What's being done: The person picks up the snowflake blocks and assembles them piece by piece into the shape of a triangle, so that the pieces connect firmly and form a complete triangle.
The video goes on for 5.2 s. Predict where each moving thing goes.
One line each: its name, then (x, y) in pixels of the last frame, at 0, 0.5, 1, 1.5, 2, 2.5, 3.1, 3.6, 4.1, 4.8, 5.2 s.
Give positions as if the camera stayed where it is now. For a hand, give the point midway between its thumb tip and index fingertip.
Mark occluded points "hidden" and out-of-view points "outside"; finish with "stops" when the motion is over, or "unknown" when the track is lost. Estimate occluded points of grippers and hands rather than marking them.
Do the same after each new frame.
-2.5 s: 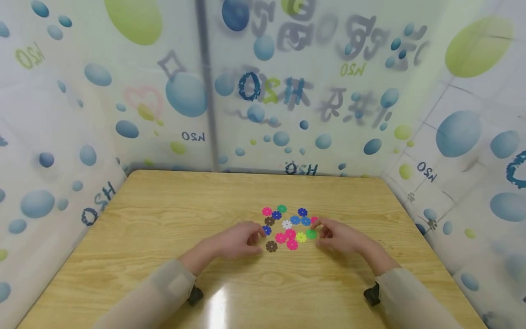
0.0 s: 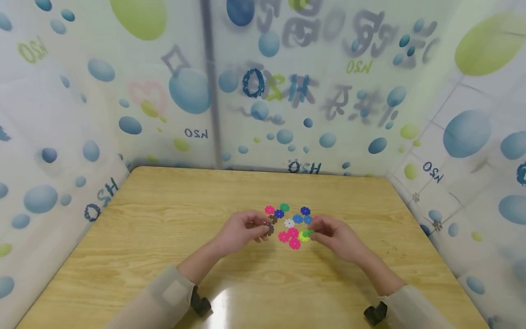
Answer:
brown snowflake block: (269, 228) (276, 230) (279, 230) (280, 232) (278, 231) (276, 235) (276, 229) (272, 230) (270, 233) (261, 228) (264, 228)
green snowflake block: (308, 233) (295, 230) (290, 229) (290, 230) (287, 231) (284, 236) (285, 229) (282, 229) (281, 233) (272, 230) (276, 229)
left hand: (266, 228) (274, 230) (275, 229) (276, 229) (274, 230) (273, 235) (276, 231) (277, 234) (275, 237) (270, 233) (273, 232)
right hand: (305, 234) (290, 231) (289, 230) (289, 233) (286, 235) (284, 240) (284, 232) (291, 236) (300, 235) (303, 240) (292, 231)

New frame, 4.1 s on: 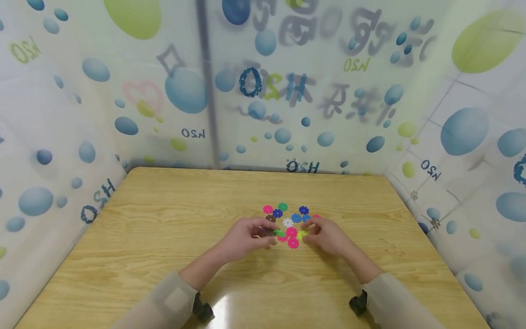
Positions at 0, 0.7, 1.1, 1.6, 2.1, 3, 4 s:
green snowflake block: (279, 233) (270, 230) (274, 229) (276, 230) (280, 232) (272, 233) (268, 230)
yellow snowflake block: (302, 236) (305, 242) (292, 233) (288, 234) (287, 235) (283, 234) (279, 231)
right hand: (298, 235) (301, 239) (290, 230) (285, 231) (284, 233) (284, 232) (301, 222)

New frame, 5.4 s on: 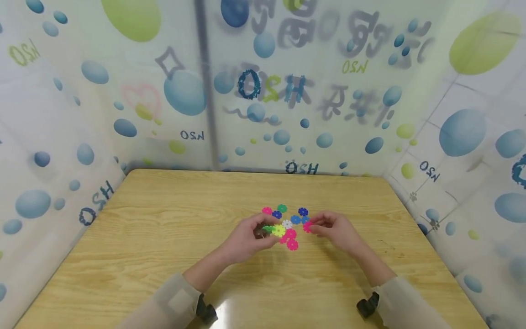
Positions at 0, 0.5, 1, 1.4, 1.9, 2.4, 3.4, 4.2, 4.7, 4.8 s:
pink snowflake block: (309, 227) (293, 229) (290, 230) (288, 232) (287, 231) (286, 229) stops
right hand: (305, 225) (295, 229) (287, 231) (286, 233) (285, 234) (284, 233) (291, 239) (290, 246) (293, 245) (293, 239)

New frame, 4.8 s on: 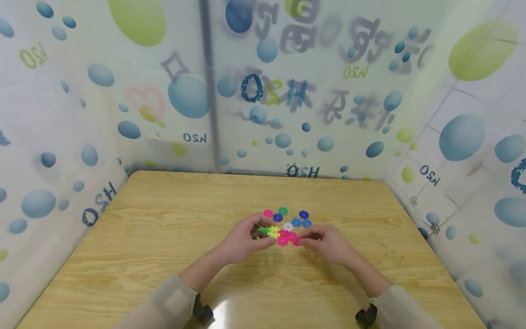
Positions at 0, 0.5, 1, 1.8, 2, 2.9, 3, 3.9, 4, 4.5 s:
brown snowflake block: (255, 233) (256, 233) (258, 234) (258, 236) (257, 235) (260, 218) (261, 216) (266, 217) (267, 217) (270, 221)
green snowflake block: (263, 230) (264, 231) (265, 232) (266, 235) (264, 233) (268, 223) (269, 221) (268, 223) (268, 224) (270, 227)
pink snowflake block: (284, 233) (285, 234) (285, 234) (285, 237) (284, 237) (286, 234) (285, 234) (274, 248) stops
pink snowflake block: (298, 242) (297, 235) (296, 236) (294, 237) (293, 238) (294, 238) (293, 238) (276, 256) (274, 257) (272, 260)
left hand: (271, 233) (273, 234) (274, 235) (275, 237) (274, 235) (262, 218) (262, 217) (267, 218) stops
right hand: (294, 241) (295, 233) (294, 234) (292, 235) (292, 236) (291, 238) (290, 239) (291, 246) (297, 237) (307, 223)

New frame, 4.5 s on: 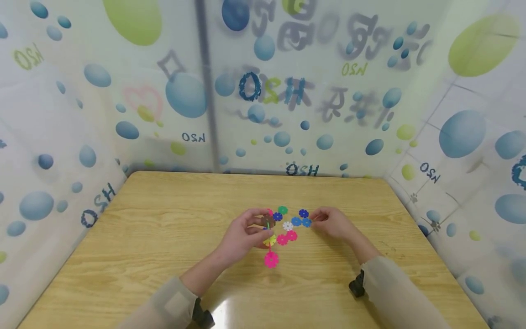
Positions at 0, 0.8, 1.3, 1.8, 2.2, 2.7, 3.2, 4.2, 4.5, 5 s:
brown snowflake block: (269, 220) (270, 222) (271, 223) (271, 223) (272, 225) (277, 228) stops
green snowflake block: (269, 227) (271, 229) (271, 229) (272, 230) (273, 231) (276, 232) (277, 233) (276, 229) (278, 231) (279, 233)
light blue snowflake block: (307, 222) (307, 222) (311, 223) (312, 223) (310, 223) (293, 224) (289, 226) stops
left hand: (267, 222) (270, 223) (271, 224) (272, 226) (272, 227) (275, 228) stops
right hand: (306, 222) (303, 222) (307, 224) (308, 224) (306, 223) (289, 226) (285, 228) stops

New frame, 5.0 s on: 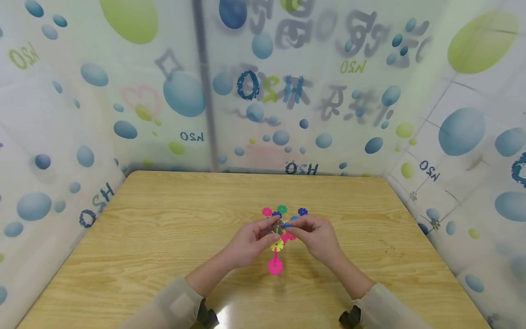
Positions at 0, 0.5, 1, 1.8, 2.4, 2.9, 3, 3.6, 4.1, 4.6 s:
right hand: (283, 228) (287, 225) (290, 229) (291, 237) (295, 229) (294, 229) (293, 229) (290, 230) (289, 228) (285, 229)

